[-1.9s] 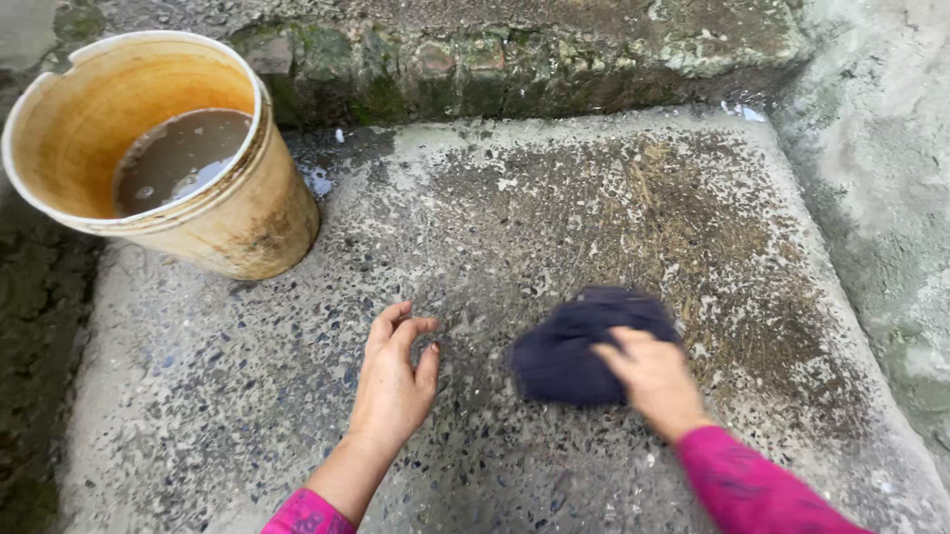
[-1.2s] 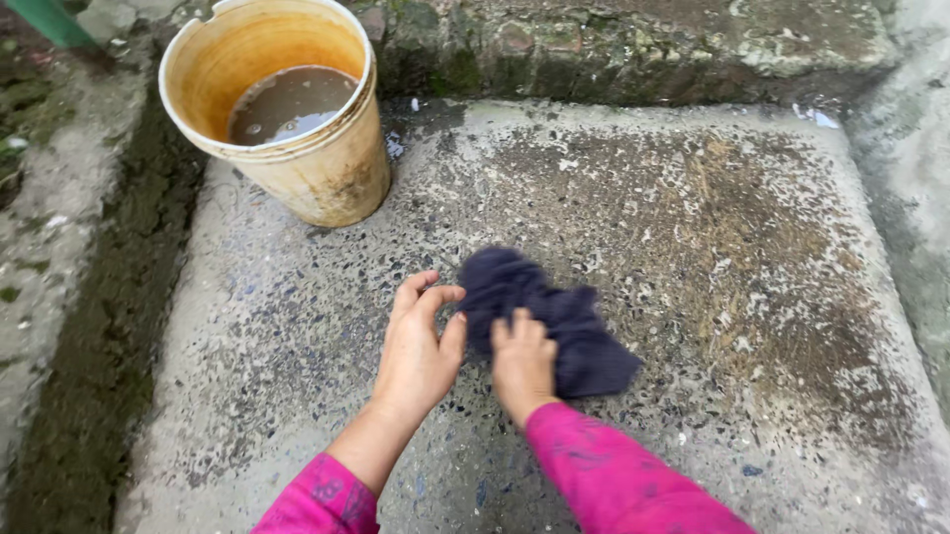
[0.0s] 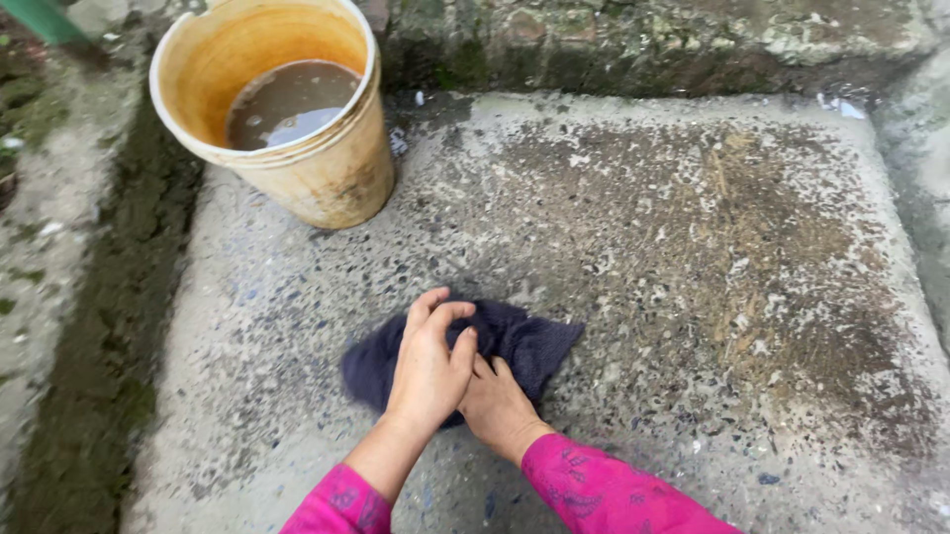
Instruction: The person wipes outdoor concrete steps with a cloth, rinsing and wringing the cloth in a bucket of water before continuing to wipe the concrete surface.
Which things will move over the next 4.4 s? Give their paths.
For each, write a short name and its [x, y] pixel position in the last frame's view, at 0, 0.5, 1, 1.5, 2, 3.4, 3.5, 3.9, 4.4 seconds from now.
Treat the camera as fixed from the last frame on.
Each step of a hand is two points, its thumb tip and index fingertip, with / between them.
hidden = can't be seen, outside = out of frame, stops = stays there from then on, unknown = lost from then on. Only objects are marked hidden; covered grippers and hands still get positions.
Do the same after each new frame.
dark navy cloth: [463, 353] [829, 267] [633, 289] [793, 172] [919, 362] [647, 302] [573, 322] [546, 385] [868, 288]
left hand: [468, 333]/[464, 309] [490, 327]/[483, 306] [616, 346]/[607, 323] [666, 365]/[657, 341] [762, 365]/[755, 339] [535, 521]/[520, 497] [531, 528]/[514, 504] [577, 489]/[561, 465] [634, 438]/[622, 413]
right hand: [479, 394]/[463, 368] [830, 296]/[821, 270] [627, 331]/[617, 296] [820, 201]/[800, 194] [923, 415]/[916, 378] [618, 301]/[610, 270] [547, 332]/[525, 309] [576, 394]/[556, 387] [868, 342]/[870, 323]

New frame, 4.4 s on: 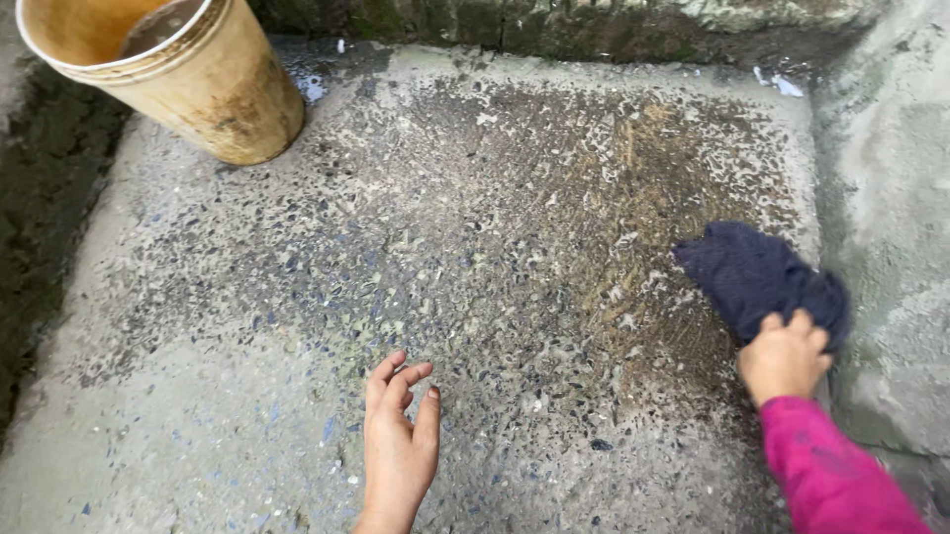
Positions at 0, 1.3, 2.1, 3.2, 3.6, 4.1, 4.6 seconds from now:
dark navy cloth: [762, 285] [666, 323] [73, 434] [132, 479] [480, 343] [193, 477] [318, 349]
left hand: [430, 392]/[425, 367] [187, 431]/[179, 403] [21, 514]/[17, 491] [31, 525]/[29, 497] [24, 529]/[21, 501] outside outside
right hand: [752, 341]/[761, 322] [618, 359]/[645, 333] [128, 463]/[91, 450] [170, 512]/[149, 493] [491, 400]/[487, 353] outside/[182, 509] [351, 374]/[323, 351]

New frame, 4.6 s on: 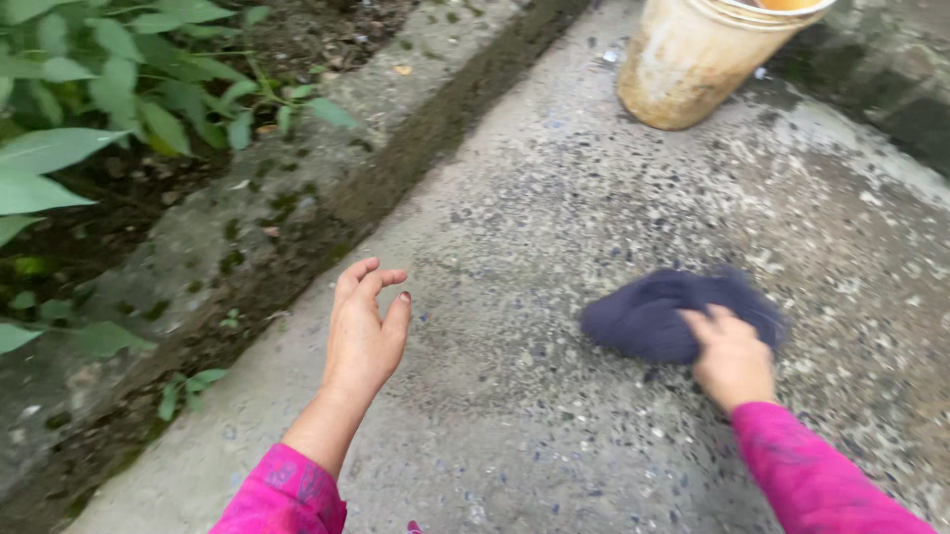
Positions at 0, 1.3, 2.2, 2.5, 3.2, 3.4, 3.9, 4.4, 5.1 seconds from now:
dark navy cloth: [680, 314] [678, 229] [580, 205] [863, 284] [679, 320] [627, 368] outside [826, 463] outside
left hand: [404, 299]/[400, 277] [436, 309]/[435, 285] [514, 308]/[511, 274] [572, 312]/[571, 280] [659, 324]/[664, 293] [670, 342]/[675, 311] [782, 410]/[796, 382] [841, 456]/[854, 431] [781, 411]/[787, 383]
right hand: [702, 352]/[686, 319] [674, 279]/[680, 245] [627, 219]/[605, 199] [874, 319]/[878, 320] [635, 354]/[640, 323] [629, 428]/[613, 396] outside [786, 492]/[788, 458] outside

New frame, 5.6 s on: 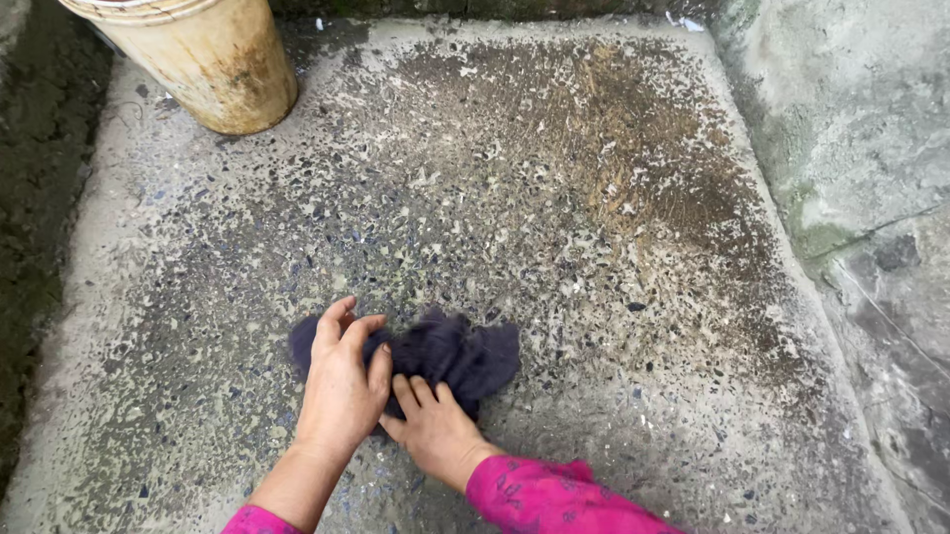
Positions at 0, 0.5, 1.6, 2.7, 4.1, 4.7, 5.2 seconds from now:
dark navy cloth: [423, 359] [694, 267] [532, 273] [349, 269] [710, 175] [546, 305] [782, 263]
left hand: [383, 350]/[377, 319] [355, 361]/[348, 330] [250, 387]/[235, 352] [206, 417]/[196, 389] [396, 363]/[394, 337] [619, 295]/[613, 275] [633, 316]/[627, 295]
right hand: [424, 415]/[399, 390] [695, 305]/[713, 286] [568, 310]/[547, 296] [401, 297]/[377, 286] [710, 222]/[702, 208] [563, 345]/[551, 318] [791, 317]/[772, 284]

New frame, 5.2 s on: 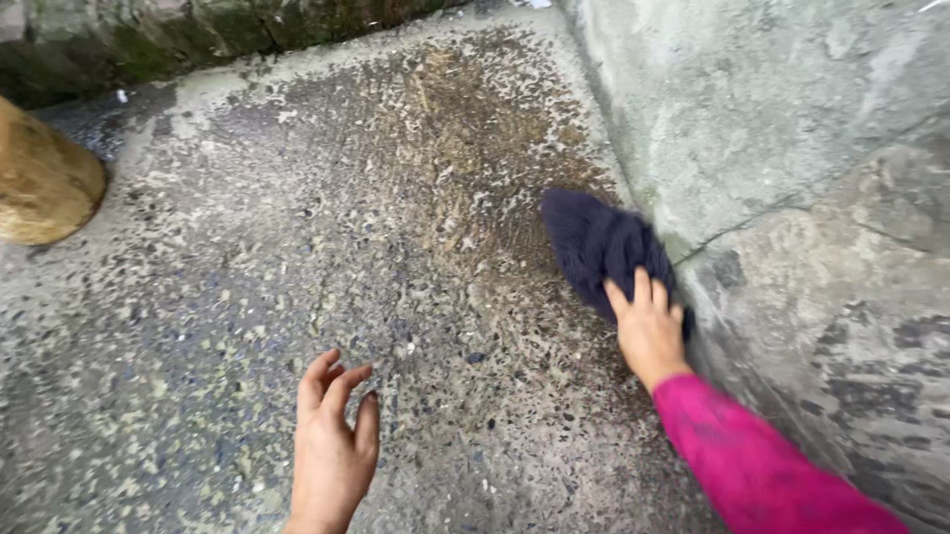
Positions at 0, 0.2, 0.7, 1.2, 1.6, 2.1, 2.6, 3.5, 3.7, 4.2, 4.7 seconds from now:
dark navy cloth: [612, 257] [653, 348] [552, 194] [357, 375] [536, 249] [362, 303] [440, 277] [176, 401] [281, 344] [436, 252] [202, 489]
left hand: [371, 397]/[366, 370] [392, 391]/[387, 366] [388, 399]/[383, 372] [369, 386]/[364, 362] [334, 385]/[330, 361] [300, 386]/[291, 361] [314, 383]/[307, 358] [159, 479]/[146, 453] [148, 488]/[138, 458] outside outside
right hand: [628, 318]/[605, 283] [654, 414]/[635, 365] [526, 228]/[520, 205] [396, 414]/[376, 396] [566, 288]/[537, 259] [349, 376]/[335, 337] [490, 299]/[462, 286] [233, 443]/[212, 430] [338, 343]/[315, 339] [419, 299]/[414, 270] [275, 504]/[237, 507]

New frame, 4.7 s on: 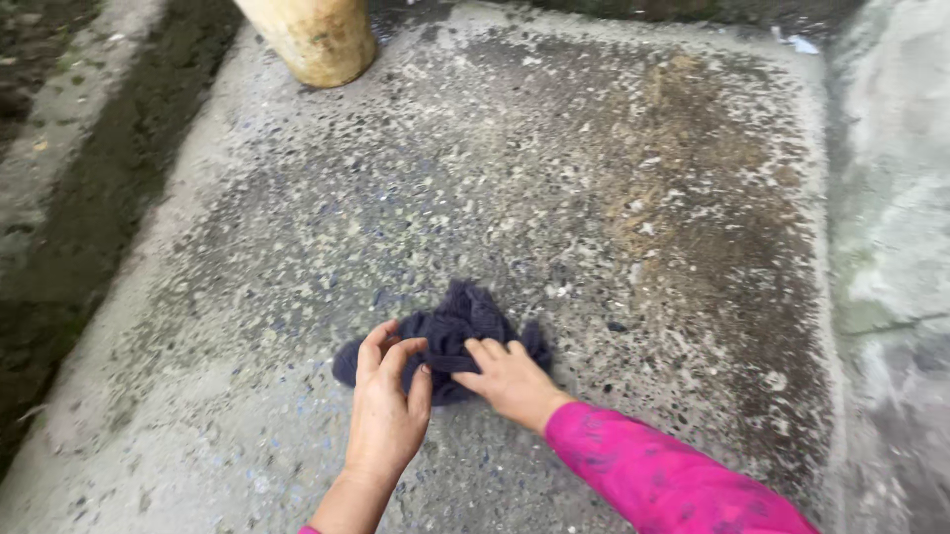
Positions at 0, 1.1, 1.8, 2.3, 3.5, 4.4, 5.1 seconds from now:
dark navy cloth: [445, 341] [440, 304] [327, 353] [524, 377] [715, 401] [928, 483] [405, 391]
left hand: [426, 368]/[421, 345] [193, 450]/[189, 424] [179, 402]/[170, 380] [252, 407]/[247, 382] [422, 410]/[425, 379] [438, 420]/[442, 389] [372, 404]/[373, 377]
right hand: [492, 383]/[463, 369] [404, 356]/[405, 317] [380, 390]/[353, 373] [483, 418]/[487, 379] [652, 429]/[659, 403] [839, 512]/[870, 482] [452, 446]/[424, 427]

